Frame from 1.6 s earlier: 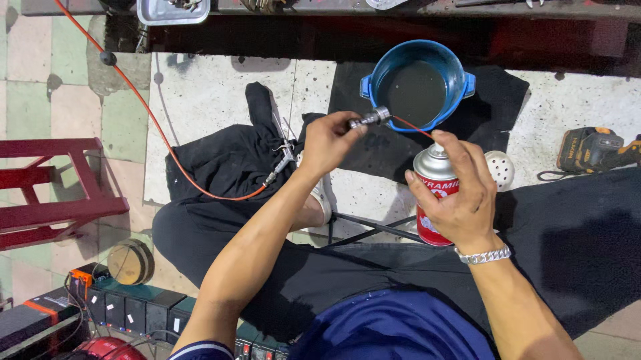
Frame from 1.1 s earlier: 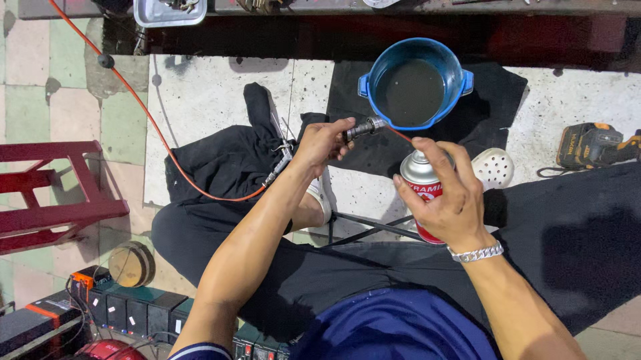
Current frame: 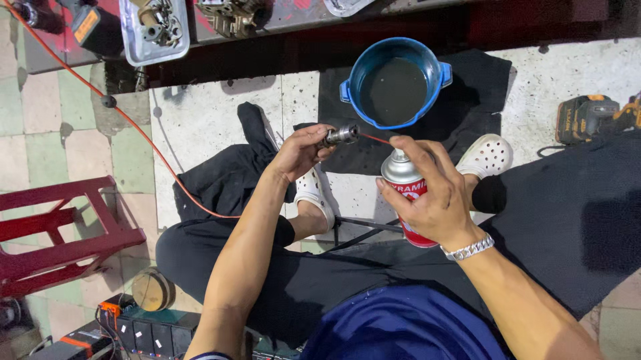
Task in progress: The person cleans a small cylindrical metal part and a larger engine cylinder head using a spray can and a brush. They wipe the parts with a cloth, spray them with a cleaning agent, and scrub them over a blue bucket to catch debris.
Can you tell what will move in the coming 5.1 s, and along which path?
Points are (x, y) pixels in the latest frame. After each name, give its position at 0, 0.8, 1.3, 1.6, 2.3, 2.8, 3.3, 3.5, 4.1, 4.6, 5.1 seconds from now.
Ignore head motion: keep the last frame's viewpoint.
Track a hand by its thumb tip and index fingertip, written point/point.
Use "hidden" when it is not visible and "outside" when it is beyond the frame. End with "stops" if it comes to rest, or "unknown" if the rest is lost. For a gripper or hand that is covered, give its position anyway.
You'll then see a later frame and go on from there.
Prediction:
small cylindrical metal camshaft: (339, 136) (352, 135) (352, 133) (351, 133) (352, 134) (349, 129) (295, 129) (267, 146) (240, 186) (236, 194) (228, 187)
red spray can with straw: (412, 195) (387, 193) (373, 193) (372, 196) (368, 200) (388, 179) (345, 145) (329, 152) (207, 172) stops
metal air blow gun with orange hose: (286, 165) (286, 165) (286, 165) (286, 165) (286, 165) (286, 165) (286, 165) (286, 165) (286, 165) (276, 169) (245, 184)
left hand: (322, 130)/(335, 132) (345, 128)/(351, 142) (346, 126)/(353, 140) (346, 125)/(354, 140) (347, 127)/(355, 141) (349, 125)/(349, 140) (288, 130)/(280, 122) (261, 149)/(253, 146) (238, 187)/(245, 184) (233, 195)/(239, 188) (223, 187)/(233, 182)
right hand: (382, 185)/(396, 137) (374, 191)/(379, 152) (368, 197)/(364, 163) (372, 196)/(368, 162) (368, 197)/(364, 164) (378, 164)/(412, 114) (357, 151)/(367, 121) (357, 158)/(366, 132) (285, 201)/(290, 192) (268, 170)/(275, 167) (240, 185)/(247, 192)

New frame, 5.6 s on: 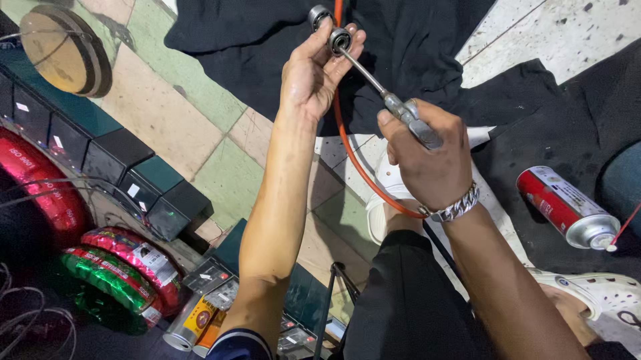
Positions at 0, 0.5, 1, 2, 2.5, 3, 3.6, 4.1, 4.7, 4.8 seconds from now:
small cylindrical metal camshaft: (332, 31) (330, 35) (328, 37) (327, 33) (339, 34) (346, 43) (330, 48) (333, 52) (335, 59) (334, 58)
metal air blow gun with orange hose: (409, 118) (413, 117) (408, 121) (413, 122) (419, 112) (414, 105) (409, 122) stops
left hand: (322, 24)/(339, 26) (322, 26)/(343, 32) (318, 28)/(341, 35) (315, 28)/(338, 28) (334, 45)/(348, 25) (343, 50)/(355, 45) (338, 53)/(337, 33) (337, 54)/(338, 38) (332, 56)/(337, 44) (330, 57)/(336, 43)
right hand: (377, 129)/(383, 135) (384, 118)/(396, 136) (382, 122)/(396, 145) (384, 110)/(400, 152) (391, 97)/(405, 138) (389, 89)/(400, 125) (382, 114)/(396, 141) (376, 117)/(395, 128) (383, 112)/(397, 134) (372, 121)/(390, 126)

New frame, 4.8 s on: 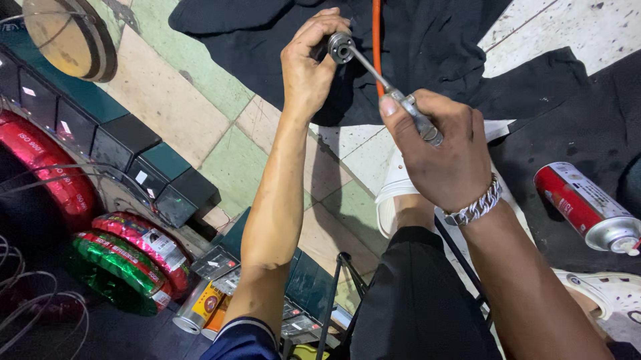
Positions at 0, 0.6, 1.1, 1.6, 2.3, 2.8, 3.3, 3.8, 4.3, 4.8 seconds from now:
small cylindrical metal camshaft: (340, 48) (335, 48) (335, 48) (337, 37) (342, 54) (330, 67) (326, 58) (334, 51) (329, 55) (320, 47)
metal air blow gun with orange hose: (414, 116) (401, 119) (405, 120) (413, 116) (412, 110) (401, 114) (397, 124) (389, 123) (390, 129) (392, 129)
left hand: (336, 47)/(344, 32) (338, 47)/(341, 34) (339, 49)/(342, 33) (347, 46)/(331, 3) (333, 50)/(354, 21) (312, 16)/(343, 42) (307, 16)/(341, 33) (311, 16)/(342, 21) (305, 10)/(344, 22) (297, 19)/(321, 16)
right hand: (377, 113)/(396, 119) (373, 106)/(388, 134) (375, 121)/(383, 118) (391, 112)/(390, 104) (386, 100)/(397, 98) (373, 108)/(379, 112) (365, 121)/(377, 117) (357, 132)/(367, 118) (363, 124)/(375, 130) (361, 128)/(372, 123)

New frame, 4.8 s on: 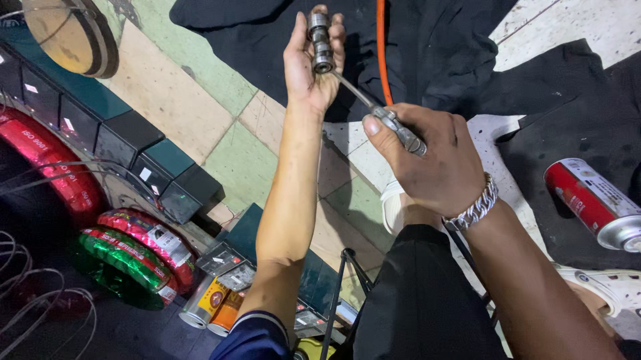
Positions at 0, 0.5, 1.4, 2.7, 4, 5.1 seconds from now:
metal air blow gun with orange hose: (398, 130) (391, 127) (394, 126) (395, 111) (392, 110) (385, 120)
left hand: (296, 15)/(321, 11) (295, 29)/(319, 26) (316, 26)/(324, 16) (336, 48)/(338, 33) (313, 36)/(334, 39) (298, 34)/(326, 19)
right hand: (366, 130)/(377, 124) (360, 124)/(372, 111) (371, 124)/(378, 113) (365, 107)/(381, 123) (360, 112)/(377, 119) (354, 125)/(369, 117)

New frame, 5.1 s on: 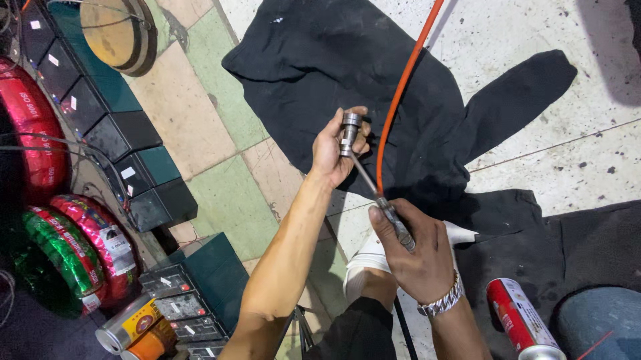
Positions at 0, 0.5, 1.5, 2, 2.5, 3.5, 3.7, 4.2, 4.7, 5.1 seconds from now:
small cylindrical metal camshaft: (350, 134) (352, 135) (358, 134) (350, 145) (342, 143) (349, 127) (354, 128) (356, 126) (360, 126) (363, 120)
metal air blow gun with orange hose: (395, 220) (392, 218) (403, 213) (405, 214) (402, 217) (402, 211) (397, 213) (401, 211) (405, 208) (450, 190)
left hand: (339, 110)/(366, 112) (343, 106)/(366, 96) (351, 112)/(367, 96) (347, 111)/(367, 133) (352, 113)/(357, 143) (337, 102)/(355, 107) (345, 107)/(356, 114) (347, 108)/(354, 115) (355, 106)/(364, 108) (369, 119)/(368, 103)
right hand: (370, 213)/(380, 209) (376, 226)/(370, 206) (380, 204)/(387, 217) (382, 202)/(383, 212) (376, 217)/(389, 208) (378, 201)/(384, 212) (377, 199)/(382, 210) (381, 197)/(385, 209) (385, 194)/(387, 203) (467, 182)/(426, 171)

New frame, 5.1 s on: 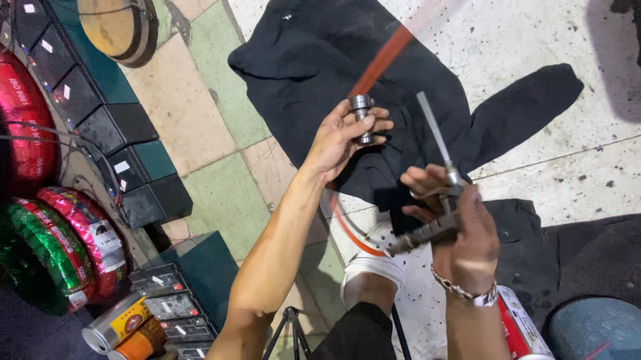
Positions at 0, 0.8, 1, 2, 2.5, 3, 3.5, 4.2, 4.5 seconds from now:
small cylindrical metal camshaft: (363, 119) (363, 117) (364, 116) outside outside outside outside stops
metal air blow gun with orange hose: (454, 195) (424, 208) (450, 198) (566, 230) stops
left hand: (369, 119)/(369, 102) (372, 118)/(377, 106) (375, 122)/(377, 105) outside outside outside outside outside outside
right hand: (472, 187)/(429, 175) (412, 203)/(394, 220) (473, 183)/(427, 179) outside outside outside outside outside outside

